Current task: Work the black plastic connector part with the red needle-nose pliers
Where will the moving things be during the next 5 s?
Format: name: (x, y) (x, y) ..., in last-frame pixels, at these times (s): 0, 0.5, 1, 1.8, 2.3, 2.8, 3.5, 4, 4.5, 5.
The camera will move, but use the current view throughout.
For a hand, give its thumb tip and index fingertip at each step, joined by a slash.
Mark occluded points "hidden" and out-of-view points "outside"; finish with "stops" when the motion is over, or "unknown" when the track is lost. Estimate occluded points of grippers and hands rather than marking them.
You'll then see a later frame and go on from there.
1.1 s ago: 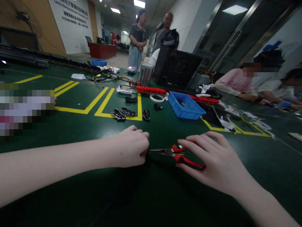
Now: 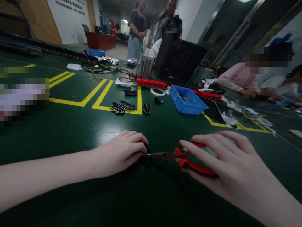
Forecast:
red needle-nose pliers: (178, 158) (174, 154) (178, 153) (177, 155) (179, 163) (177, 165) (184, 156) (178, 155) (176, 155) (179, 154)
black plastic connector part: (146, 157) (145, 158) (145, 156) hidden hidden (144, 157) (144, 157) (138, 152) stops
left hand: (139, 152)/(146, 156) (141, 152)/(145, 155) (140, 152)/(145, 154) (176, 158)/(175, 156) (189, 158)/(188, 158) (193, 162)/(186, 159) (180, 145)/(179, 143) (140, 159)/(150, 150) stops
right hand: (192, 159)/(182, 143) (185, 157)/(178, 144) (189, 154)/(180, 141) (186, 154)/(182, 134) (181, 157)/(180, 138) (180, 162)/(182, 138) (194, 158)/(192, 139) (189, 156)/(183, 139) (187, 157)/(182, 140) (191, 158)/(186, 142)

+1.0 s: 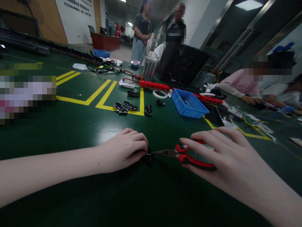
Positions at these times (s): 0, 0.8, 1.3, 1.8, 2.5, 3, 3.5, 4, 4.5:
red needle-nose pliers: (179, 154) (179, 156) (181, 164) (179, 165) (186, 157) (180, 156) (178, 157) (181, 155) (179, 154)
black plastic connector part: (147, 156) hidden hidden (147, 156) (147, 156) (140, 151) stops
left hand: (142, 152)/(147, 154) (178, 158)/(177, 156) (191, 159)/(189, 159) (195, 163)/(188, 160) (183, 146)/(181, 145) (142, 159)/(152, 150) (142, 159)/(152, 150) (141, 159)/(151, 150) (143, 158)/(150, 151)
right hand: (191, 156)/(182, 143) (188, 155)/(185, 135) (183, 158)/(183, 139) (182, 163)/(185, 139) (195, 160)/(194, 141) (190, 157)/(185, 141) (189, 158)/(184, 142) (193, 159)/(187, 144) (190, 155)/(185, 139)

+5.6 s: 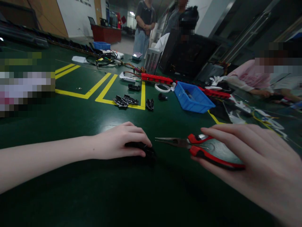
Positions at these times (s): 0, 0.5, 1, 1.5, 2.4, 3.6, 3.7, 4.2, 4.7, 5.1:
red needle-nose pliers: (191, 145) (186, 147) (176, 144) (173, 143) (180, 147) (168, 140) (167, 140) stops
black plastic connector part: (142, 148) (143, 148) (135, 130) (135, 132) (134, 144) (133, 136) stops
left hand: (143, 154)/(151, 148) (150, 141)/(146, 149) (139, 132)/(141, 127) (136, 136)/(136, 132) (139, 146)/(145, 142) (136, 141)/(144, 131) (135, 141)/(144, 132) (135, 143)/(138, 139) stops
right hand: (203, 153)/(201, 133) (195, 153)/(192, 132) (180, 150)/(180, 131) (178, 150)/(178, 133) (186, 154)/(185, 136) (169, 146)/(171, 133) stops

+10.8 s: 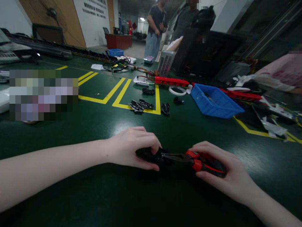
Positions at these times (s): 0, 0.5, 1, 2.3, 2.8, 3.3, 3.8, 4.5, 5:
black plastic connector part: (152, 156) (152, 153) (152, 152) (152, 151) (152, 151) (151, 151) (150, 150) stops
left hand: (156, 169)/(153, 155) (157, 162)/(161, 156) (157, 161)/(161, 155) (157, 162)/(158, 156) (157, 159)/(162, 154) (156, 163)/(161, 155) (154, 160)/(157, 156) (154, 159)/(161, 144) (153, 159)/(160, 144)

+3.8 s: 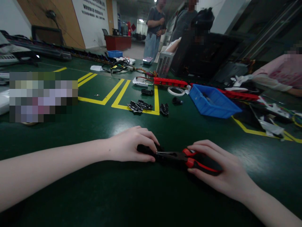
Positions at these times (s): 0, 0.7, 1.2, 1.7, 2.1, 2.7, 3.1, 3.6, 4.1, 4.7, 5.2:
left hand: (152, 160)/(155, 156) (152, 159)/(159, 145) (152, 159)/(159, 144) (152, 159)/(159, 145) (152, 159)/(159, 145) (153, 159)/(160, 146) (153, 158)/(160, 145) (151, 158)/(155, 152) (152, 157)/(156, 155) (154, 153)/(158, 152) (153, 157)/(158, 154)

